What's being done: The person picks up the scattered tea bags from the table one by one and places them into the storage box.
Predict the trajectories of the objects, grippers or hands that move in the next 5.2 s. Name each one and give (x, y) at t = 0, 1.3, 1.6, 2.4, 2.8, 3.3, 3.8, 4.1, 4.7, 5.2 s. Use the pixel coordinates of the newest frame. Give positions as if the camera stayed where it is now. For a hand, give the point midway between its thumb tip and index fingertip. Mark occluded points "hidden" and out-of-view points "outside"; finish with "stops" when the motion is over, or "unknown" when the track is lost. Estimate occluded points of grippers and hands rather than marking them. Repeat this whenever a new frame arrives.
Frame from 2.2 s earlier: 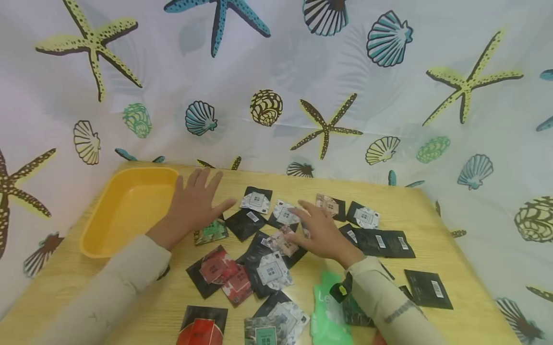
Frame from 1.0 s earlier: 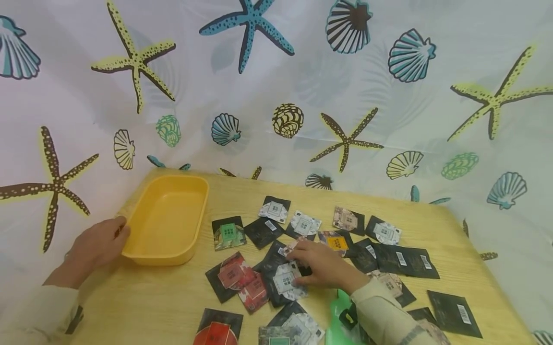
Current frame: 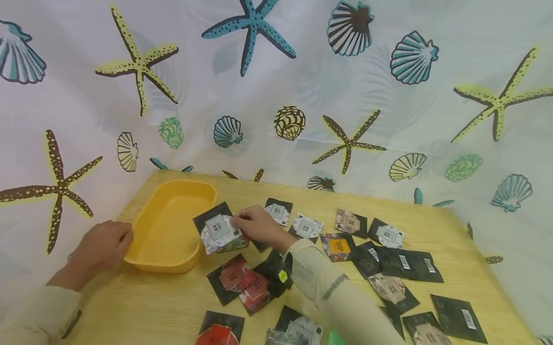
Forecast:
gray-white and black tea bag: (217, 229) (184, 244) stops
red patterned black tea bag: (232, 278) (232, 278) (227, 282) (234, 270) (198, 232) (176, 238) (165, 243) stops
green and black tea bag: (237, 243) (237, 243) (237, 243) (237, 243) (237, 243) (237, 243) (237, 243) (229, 234) (228, 231) (238, 205)
right hand: (235, 223) (233, 243) (227, 266) (236, 247) (217, 217) (192, 227) (220, 210) (243, 226) (240, 229) (253, 201)

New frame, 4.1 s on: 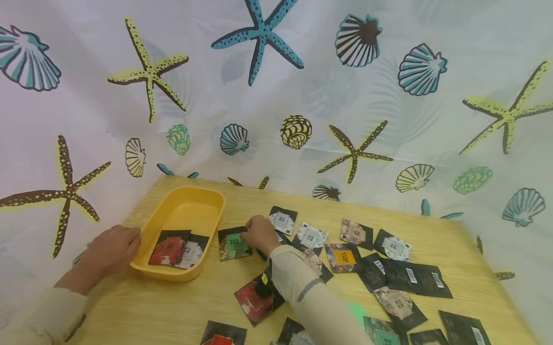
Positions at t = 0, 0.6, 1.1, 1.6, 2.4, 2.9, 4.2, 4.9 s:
green and black tea bag: (234, 242) (233, 239) (243, 212) (206, 220) (191, 224) (191, 224) hidden hidden
black tea bag with barcode: (271, 238) (271, 238) (271, 238) (271, 238) (271, 238) (263, 241) (188, 227) (184, 226)
right hand: (247, 234) (244, 236) (257, 208) (222, 214) (270, 212) (277, 236) (210, 221) (288, 198)

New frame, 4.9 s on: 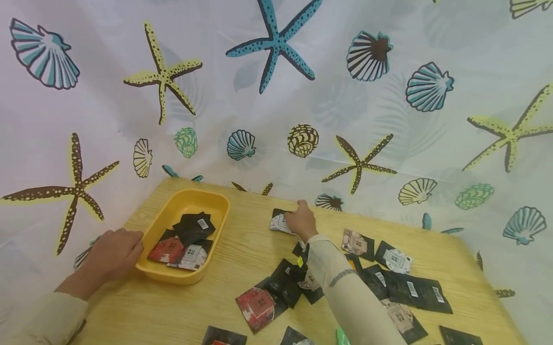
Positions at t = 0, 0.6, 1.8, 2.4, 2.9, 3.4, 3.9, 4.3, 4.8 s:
white and black tea bag: (280, 221) (281, 220) (220, 209) (204, 223) stops
red patterned black tea bag: (259, 306) (259, 306) (259, 306) (259, 306) (259, 306) (258, 306) (257, 298) (238, 246) (198, 228)
right hand: (292, 205) (288, 219) (233, 211) (227, 214) (248, 246) (260, 286) (263, 280) (251, 240) (216, 227)

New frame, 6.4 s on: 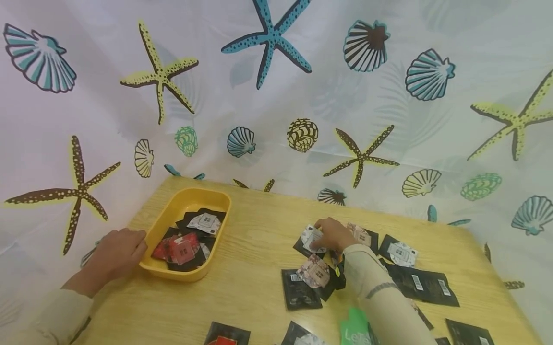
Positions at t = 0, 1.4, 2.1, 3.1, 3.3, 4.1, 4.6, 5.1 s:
white floral tea bag: (309, 241) (205, 219) (199, 212) stops
pink-beige floral tea bag: (317, 273) (317, 273) (317, 273) (283, 253) (258, 238) (206, 223) (204, 232) (203, 229)
right hand: (312, 233) (218, 217) (274, 239) (296, 252) (273, 236) (218, 224) (217, 228) (284, 249)

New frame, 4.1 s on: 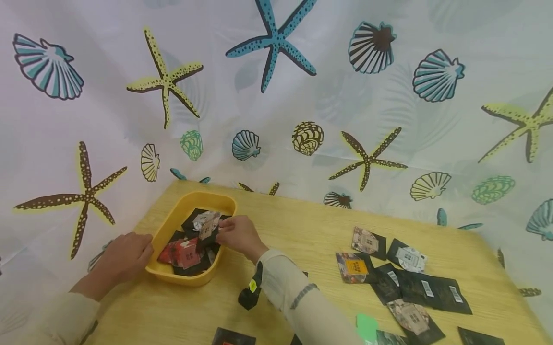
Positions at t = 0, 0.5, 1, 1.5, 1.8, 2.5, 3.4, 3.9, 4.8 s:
black tea bag with barcode: (288, 288) (288, 288) (288, 288) (278, 283) (271, 276) (207, 234) (194, 236) stops
bright red and black tea bag: (233, 337) (233, 337) (233, 337) (233, 337) (233, 337) (233, 337) (233, 337) (222, 344) (204, 251)
right hand: (223, 228) (222, 232) (290, 253) (288, 269) (286, 262) (228, 230) (241, 291) (232, 336) (228, 246)

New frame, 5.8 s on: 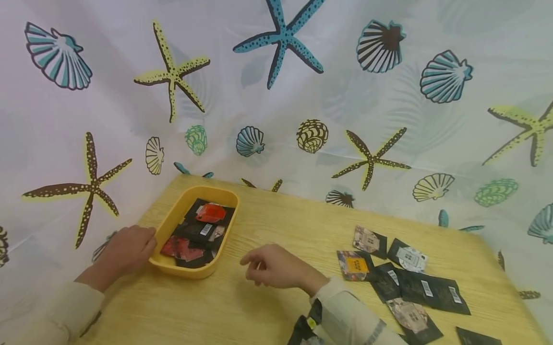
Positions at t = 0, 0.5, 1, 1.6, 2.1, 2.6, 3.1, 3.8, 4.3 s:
teal patterned tea bag: hidden hidden hidden (221, 235) (193, 253) stops
gray-white and black tea bag: (303, 336) (303, 336) (303, 336) (303, 336) (303, 336) (303, 336) (303, 333) (245, 259) (205, 225)

